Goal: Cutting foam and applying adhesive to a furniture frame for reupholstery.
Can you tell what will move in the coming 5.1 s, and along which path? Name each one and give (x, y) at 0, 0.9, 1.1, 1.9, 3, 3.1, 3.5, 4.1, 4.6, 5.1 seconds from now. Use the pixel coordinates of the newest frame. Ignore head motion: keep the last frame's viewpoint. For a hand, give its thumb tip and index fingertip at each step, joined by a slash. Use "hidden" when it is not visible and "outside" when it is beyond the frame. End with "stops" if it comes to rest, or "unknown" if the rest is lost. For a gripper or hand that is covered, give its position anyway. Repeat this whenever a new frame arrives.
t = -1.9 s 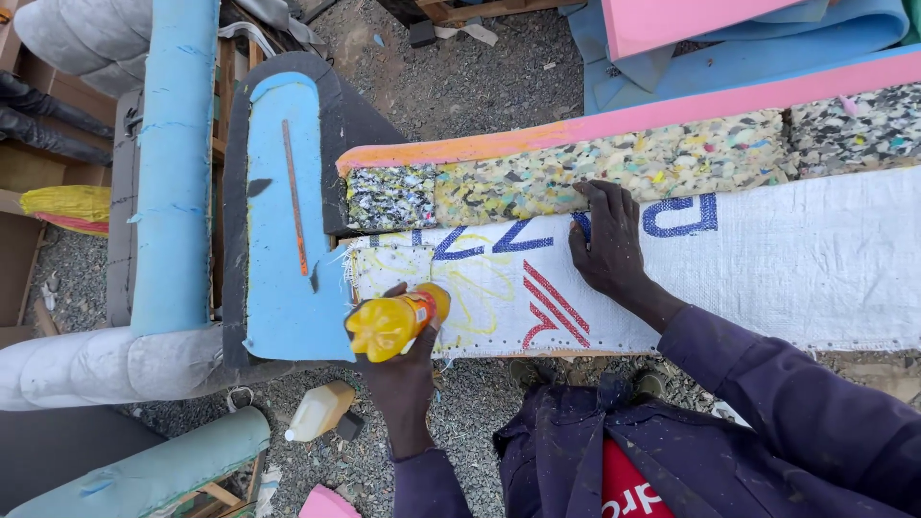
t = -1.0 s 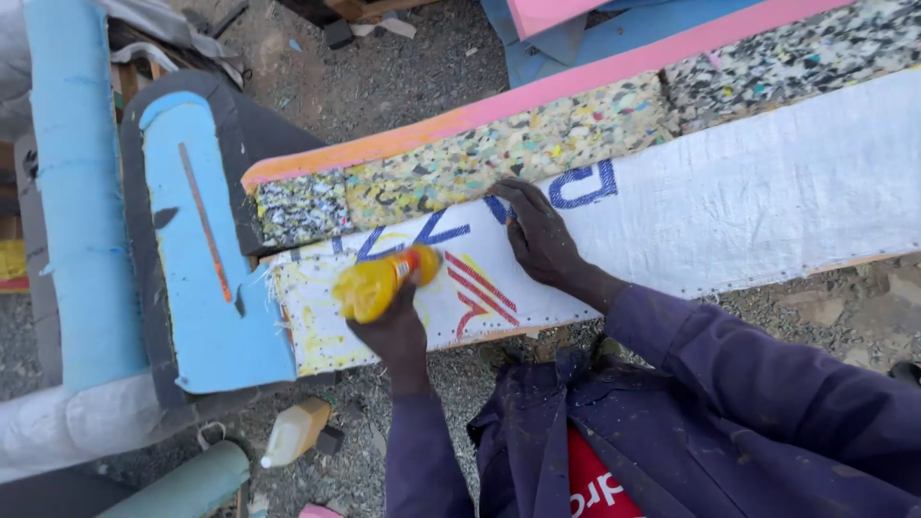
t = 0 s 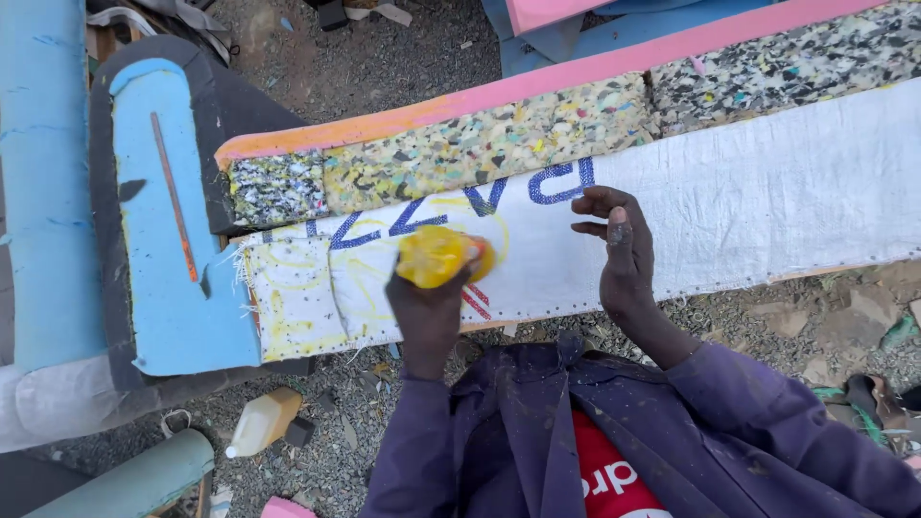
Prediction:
plastic bottle of yellow glue: (443, 258) (477, 338) (400, 357) (340, 369) (402, 354) (422, 335) (496, 266) (467, 191) (490, 178) (400, 127)
left hand: (478, 267)/(442, 241) (511, 332)/(467, 322) (443, 343)/(397, 341) (372, 355)/(332, 360) (422, 347)/(393, 320) (436, 317)/(422, 308) (535, 251)/(484, 240) (511, 174)/(447, 178) (527, 171)/(472, 162) (437, 113)/(388, 118)
right hand: (624, 210)/(587, 191) (565, 301)/(540, 295) (583, 297)/(555, 291) (581, 296)/(557, 287) (614, 279)/(592, 276) (657, 268)/(631, 265) (747, 212)/(713, 216) (591, 139)/(587, 84) (614, 114)/(603, 70) (631, 92)/(620, 52)

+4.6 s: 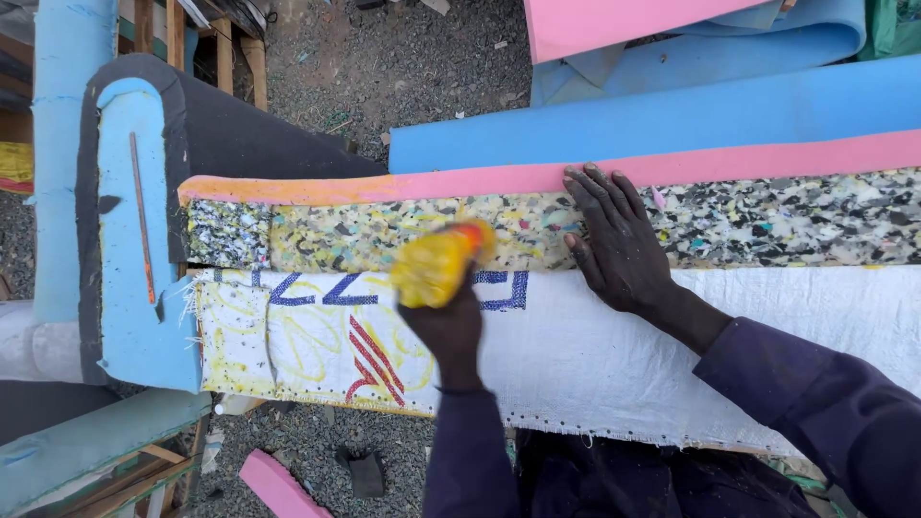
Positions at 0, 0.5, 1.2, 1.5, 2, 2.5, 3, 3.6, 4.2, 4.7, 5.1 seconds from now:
plastic bottle of yellow glue: (442, 260) (351, 203) (406, 152) (531, 149) (500, 144) (395, 186) (444, 218) (446, 207) (477, 286) (591, 324) (554, 313)
left hand: (481, 259)/(427, 241) (393, 191)/(341, 192) (449, 157)/(401, 141) (573, 157)/(523, 131) (544, 147)/(499, 129) (427, 180)/(384, 177) (477, 209)/(434, 208) (492, 197)/(432, 192) (529, 277)/(468, 267) (608, 327)/(590, 291) (593, 321)/(554, 302)
right hand: (563, 235)/(562, 183) (578, 222)/(578, 172) (592, 213)/(598, 165) (614, 204)/(621, 159) (662, 204)/(671, 158) (661, 212)/(670, 168) (674, 214)/(671, 177) (685, 203)/(678, 173) (690, 208)/(681, 178) (690, 219)/(674, 179) (693, 215)/(673, 184)

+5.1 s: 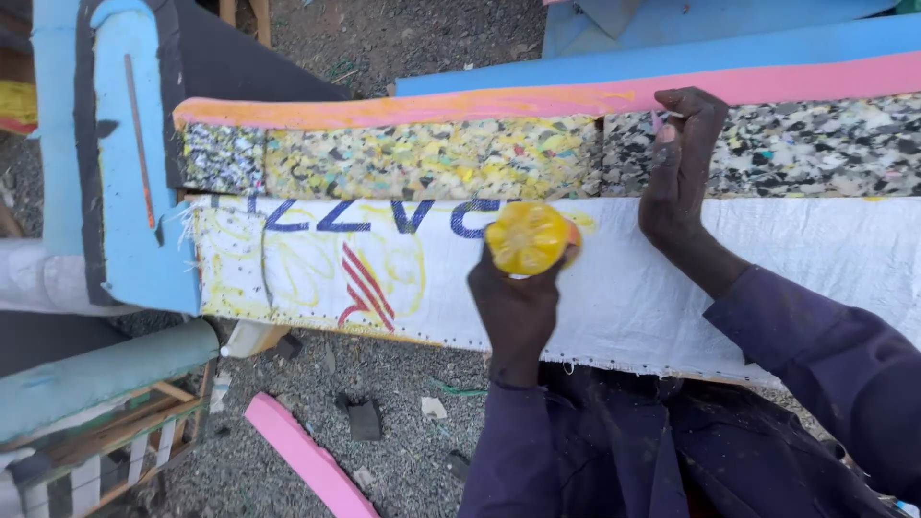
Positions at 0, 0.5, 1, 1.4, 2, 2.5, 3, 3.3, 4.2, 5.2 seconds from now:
plastic bottle of yellow glue: (532, 239) (525, 266) (599, 305) (567, 278) (656, 382) (552, 377) (569, 385) (544, 375) (784, 230) (806, 259)
left hand: (570, 247)/(533, 228) (538, 331)/(512, 252) (346, 279)/(364, 248) (321, 306)/(341, 276) (307, 310)/(326, 287) (314, 313)/(330, 294) (333, 336)/(355, 311) (345, 342)/(367, 314) unknown
right hand: (676, 131)/(660, 103) (515, 314)/(526, 253) (548, 294)/(598, 274) (539, 273)/(556, 261) (609, 358)/(660, 370) (520, 362)/(550, 354) (538, 374)/(575, 374) (502, 360)/(543, 357) (706, 214)/(767, 208) (729, 250)/(800, 254)

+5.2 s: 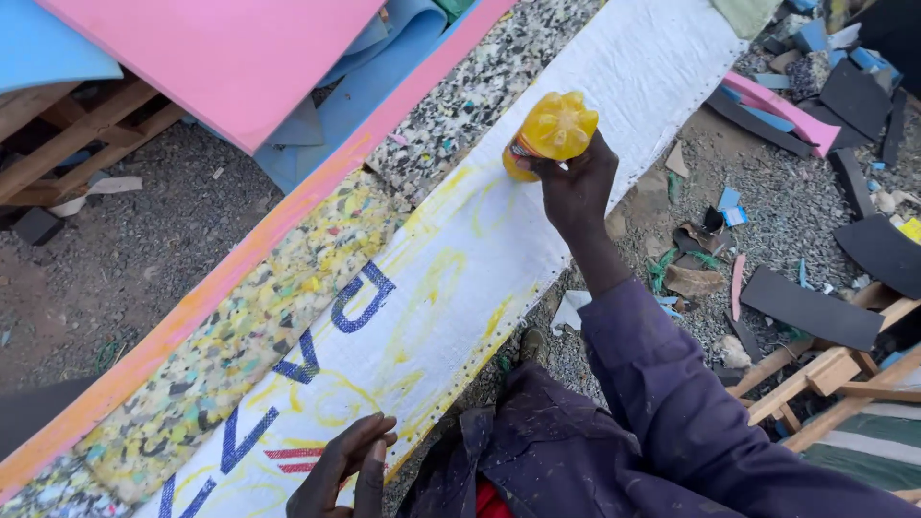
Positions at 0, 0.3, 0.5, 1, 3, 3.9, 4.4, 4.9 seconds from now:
plastic bottle of yellow glue: (550, 135) (586, 182) (560, 261) (654, 189) (604, 125) (607, 125) (501, 66) (468, 7)
left hand: (384, 442)/(381, 413) (384, 445)/(383, 417) (378, 461)/(374, 429) (377, 457)/(377, 429) unknown
right hand: (516, 169)/(545, 136) (549, 212)/(561, 189) (555, 262)/(563, 248) (627, 209)/(630, 201) (576, 144)/(588, 117) (588, 156)/(605, 121) (493, 102)/(493, 63) (457, 54)/(451, 27)

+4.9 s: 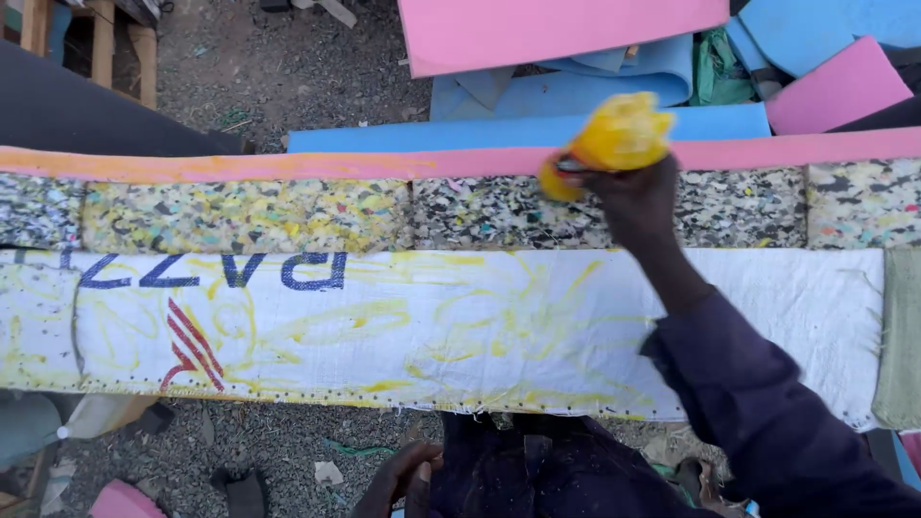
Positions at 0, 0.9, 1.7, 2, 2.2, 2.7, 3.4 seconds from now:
plastic bottle of yellow glue: (607, 147) (348, 246) (407, 120) (380, 132) (390, 115) (356, 130) (508, 124)
left hand: (426, 470)/(429, 438) (407, 296)/(362, 236) (434, 136)/(404, 113) (423, 136)/(386, 117) (436, 130)/(405, 106) (416, 129)/(383, 111) (539, 138)/(506, 116)
right hand: (558, 175)/(580, 148) (381, 256)/(370, 215) (615, 341)/(596, 306) (711, 387)/(690, 355) (749, 415)/(720, 377) (780, 425)/(753, 387) (789, 416)/(758, 371)

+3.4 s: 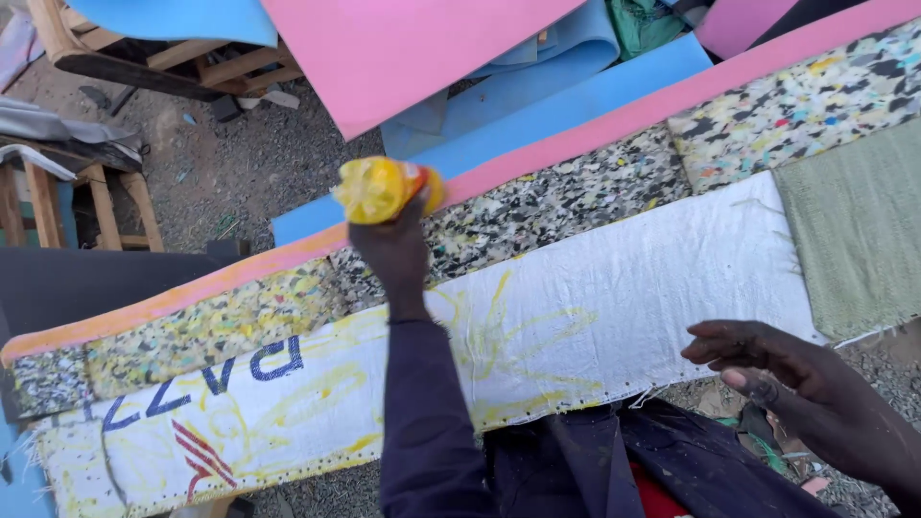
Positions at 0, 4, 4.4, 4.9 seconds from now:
plastic bottle of yellow glue: (387, 190) (329, 344) (369, 374) (392, 338)
left hand: (418, 192)/(385, 183) (367, 325)/(322, 340) (414, 357)/(358, 367) (438, 317)/(387, 312)
right hand: (727, 369)/(692, 331) (748, 370)/(699, 323) (644, 436)/(607, 401) (649, 433)/(608, 402)

